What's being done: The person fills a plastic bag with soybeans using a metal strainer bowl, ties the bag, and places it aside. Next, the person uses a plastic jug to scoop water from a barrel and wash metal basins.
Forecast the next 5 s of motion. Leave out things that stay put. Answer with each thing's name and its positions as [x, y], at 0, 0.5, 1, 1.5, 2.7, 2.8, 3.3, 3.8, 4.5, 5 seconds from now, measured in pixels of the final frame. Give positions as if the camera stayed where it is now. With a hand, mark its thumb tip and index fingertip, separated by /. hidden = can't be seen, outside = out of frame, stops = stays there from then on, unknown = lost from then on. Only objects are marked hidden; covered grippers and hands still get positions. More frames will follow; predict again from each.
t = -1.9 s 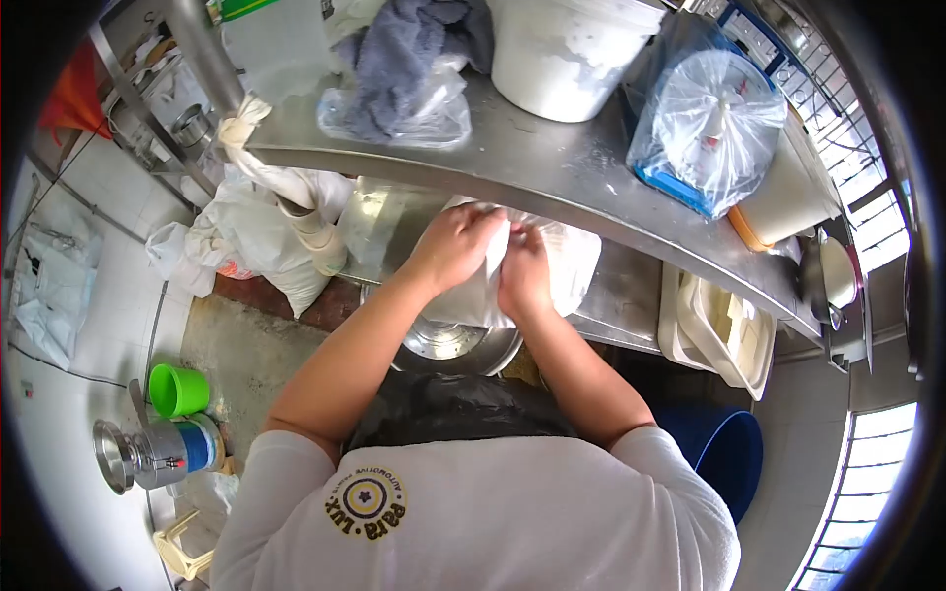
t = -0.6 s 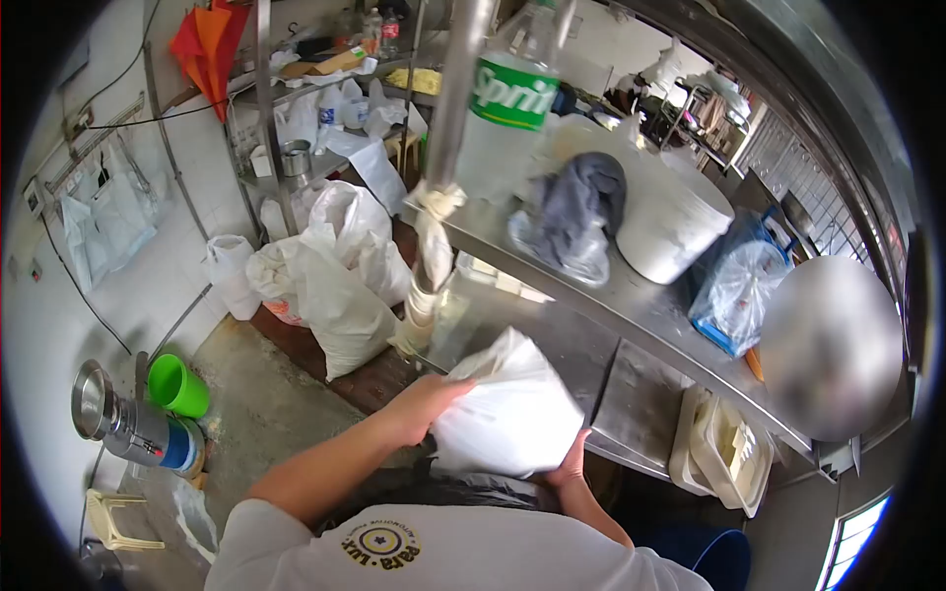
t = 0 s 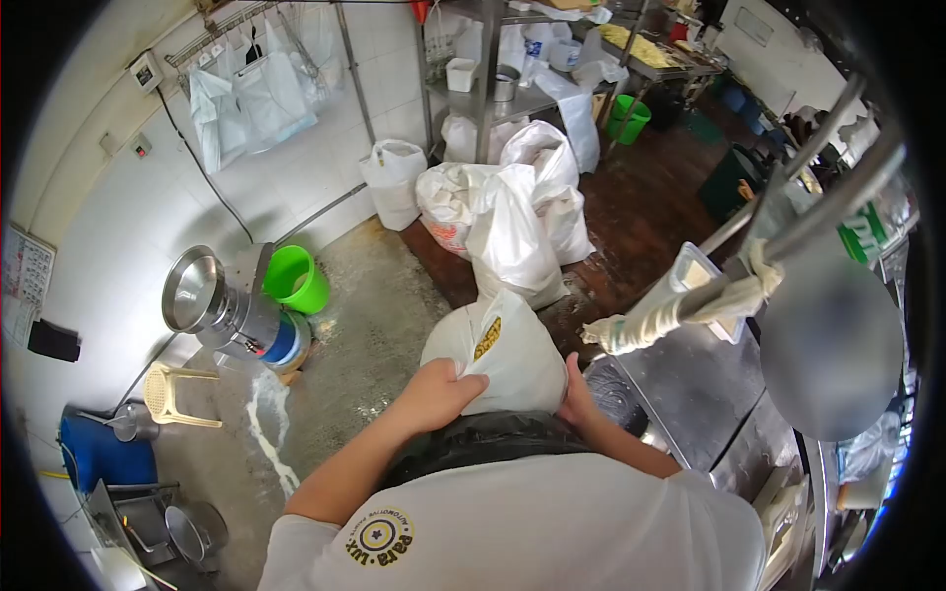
filled white plastic bag with yellow logo: [495, 356] [413, 251] [413, 189] [398, 137] [387, 158] stops
left hand: [479, 382]/[469, 387] [392, 209]/[386, 221] [398, 131]/[391, 144] [379, 97]/[378, 101] [361, 130]/[363, 126] [350, 163]/[350, 159] [335, 175]/[332, 176] [349, 156]/[347, 159] outside outside
right hand: [575, 352]/[535, 353] [465, 217]/[448, 231] [500, 220]/[502, 231] [474, 245]/[476, 256] [504, 245]/[510, 254] [517, 283]/[524, 291] [534, 231]/[535, 241] outside outside outside

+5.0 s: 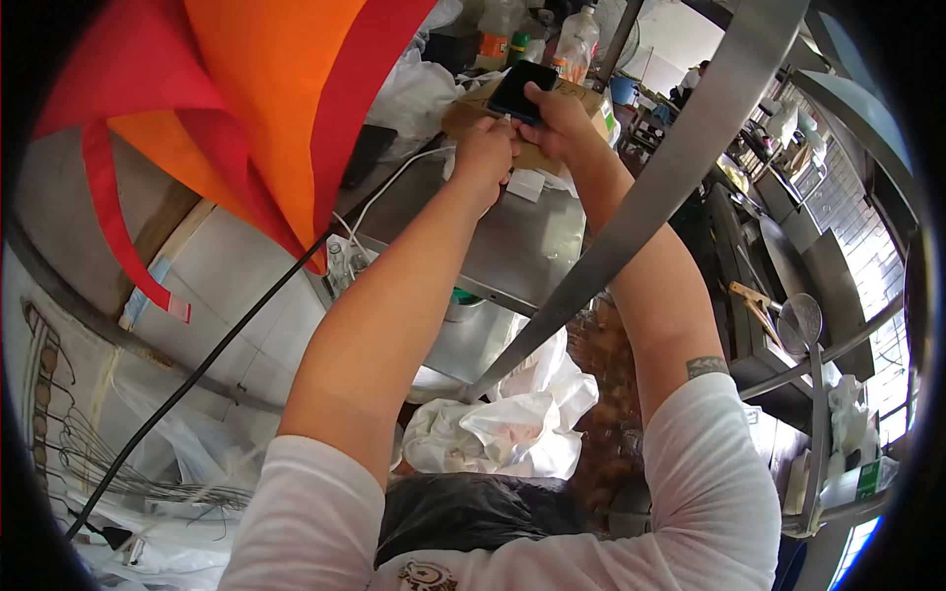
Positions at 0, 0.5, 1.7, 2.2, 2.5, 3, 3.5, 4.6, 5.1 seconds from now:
white charging cable: [396, 174] [389, 184] [563, 314] hidden hidden hidden hidden hidden hidden
left hand: [508, 121]/[515, 132] [507, 136]/[512, 150] outside outside outside outside outside [776, 550]/[775, 544] [763, 564]/[760, 557]
right hand: [529, 84]/[520, 94] [514, 98]/[513, 109] outside outside outside outside outside outside [784, 587]/outside

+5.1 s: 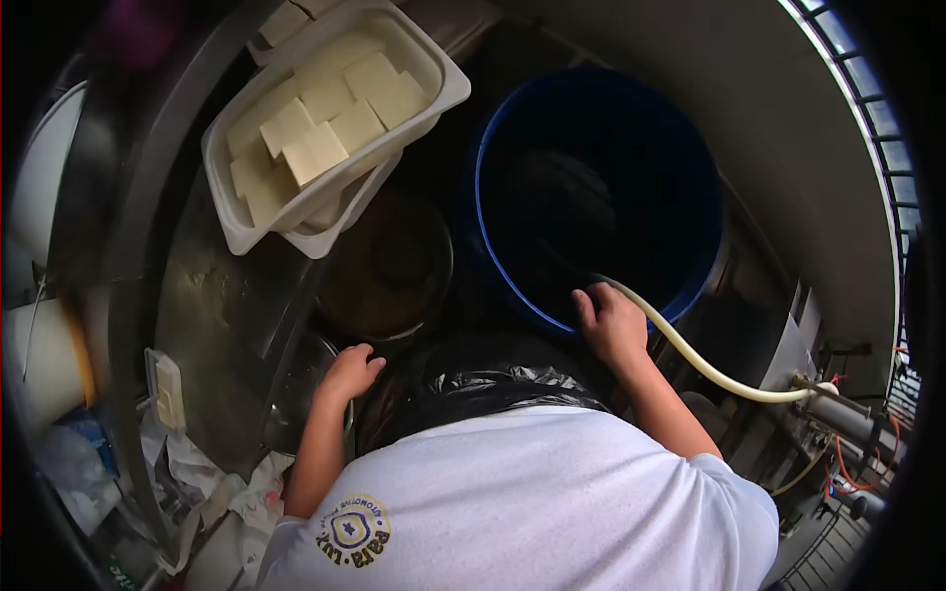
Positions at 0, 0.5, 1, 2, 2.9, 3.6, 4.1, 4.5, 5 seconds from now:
left hand: [380, 365]/[368, 354] [377, 399]/[373, 402] [329, 394]/[321, 386] [482, 555]/[487, 547] outside outside outside outside outside
right hand: [580, 295]/[593, 298] [575, 299]/[585, 299] [554, 379]/[559, 369] [429, 574]/[423, 575] outside outside outside outside outside

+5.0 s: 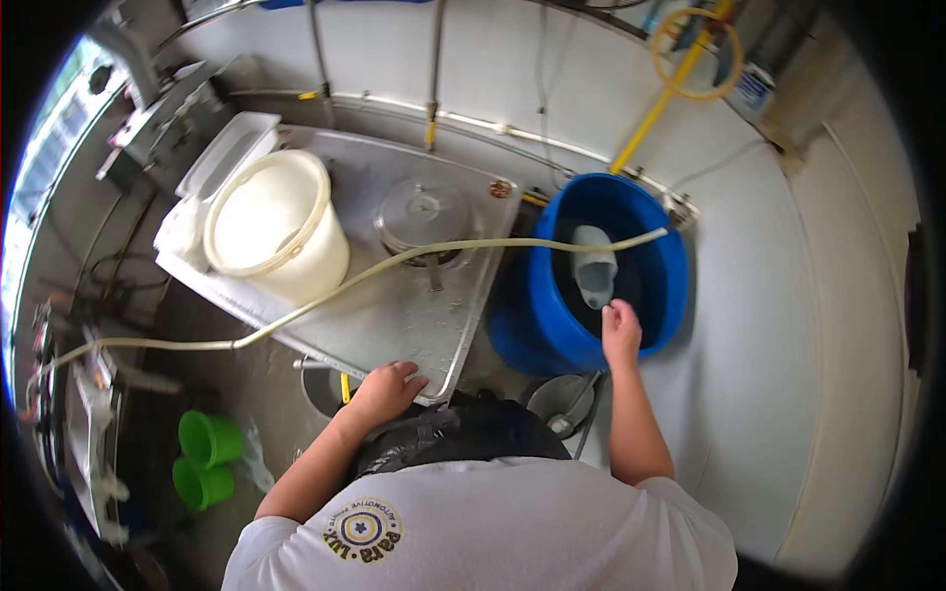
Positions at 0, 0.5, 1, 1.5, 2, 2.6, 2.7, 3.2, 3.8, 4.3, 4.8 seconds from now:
white cut plastic jug scoop: [594, 264] [594, 264] [583, 265] [600, 295] [585, 301] [582, 357] [536, 426] [396, 583] [605, 295] [586, 306] [582, 291]
left hand: [422, 383]/[414, 373] [460, 391]/[447, 391] [460, 404]/[448, 404] [437, 413]/[428, 413] [449, 467]/[440, 466] [417, 478]/[398, 463] [421, 481]/[404, 466] [371, 542]/[366, 539] [377, 567]/[373, 570] [387, 491]/[372, 488] [411, 448]/[392, 439]
right hand: [607, 308]/[614, 303] [594, 310]/[590, 313] [578, 286]/[568, 289] [590, 278]/[596, 280] [583, 308]/[593, 306] [576, 351]/[563, 318] [515, 420]/[493, 393] outside/[390, 579] [580, 280]/[582, 260] [581, 315]/[580, 299] [589, 283]/[596, 284]

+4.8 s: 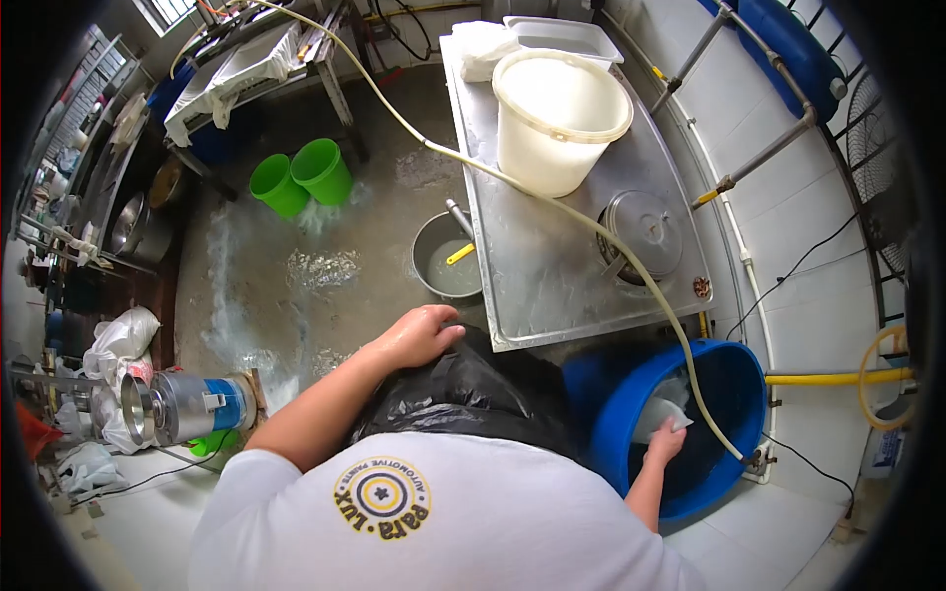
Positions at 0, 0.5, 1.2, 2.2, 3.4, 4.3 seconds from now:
white cut plastic jug scoop: [661, 414] [579, 401] [468, 348] [653, 375] [673, 421] [302, 205]
left hand: [459, 334]/[454, 314] [482, 309]/[475, 293] [436, 297]/[435, 305] [338, 310]/[338, 317] [369, 287]/[369, 288] [200, 283]/[207, 286]
right hand: [671, 416]/[672, 423] [599, 369]/[621, 338] [468, 307]/[491, 270] [640, 329]/[655, 319] [689, 419]/[680, 428] [309, 170]/[318, 180]

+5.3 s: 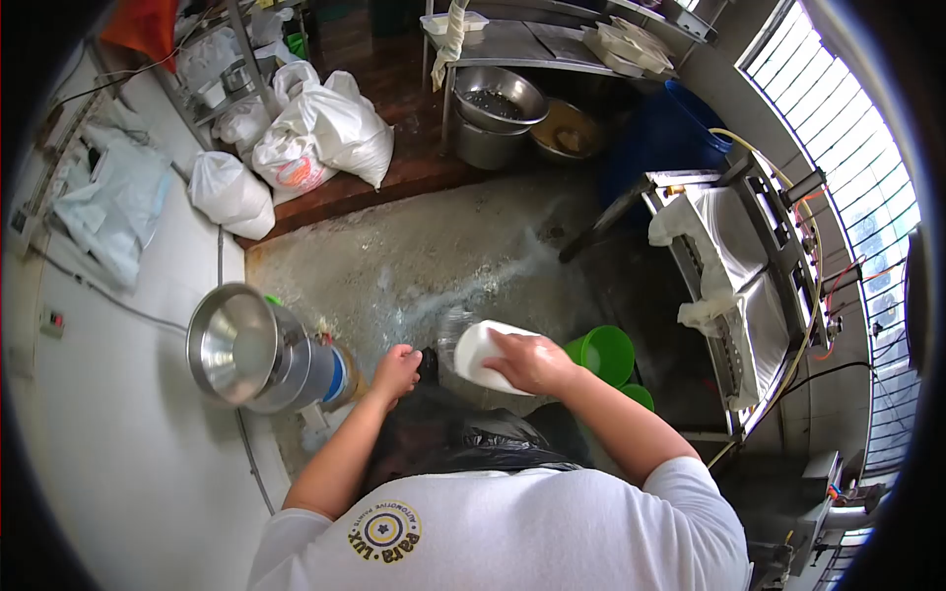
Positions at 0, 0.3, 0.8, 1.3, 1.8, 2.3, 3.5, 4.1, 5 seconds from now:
white cut plastic jug scoop: [495, 358] [428, 258] [447, 192] [537, 142] [586, 211] [630, 151] [685, 73] [693, 117] [679, 106]
left hand: [418, 352]/[416, 352] [390, 260]/[393, 264] [398, 193]/[396, 202] [448, 121]/[445, 129] [480, 87]/[476, 93] [509, 62]/[505, 68] [592, 62]/[589, 56] [628, 70]/[623, 72] [591, 84]/[584, 89]
right hand: [488, 365]/[494, 333] [413, 246]/[425, 237] [454, 142]/[456, 155] [551, 123]/[552, 136] [577, 194]/[588, 208] [606, 135]/[618, 142] [689, 79]/[691, 83] [692, 116]/[696, 118] [684, 99]/[685, 104]

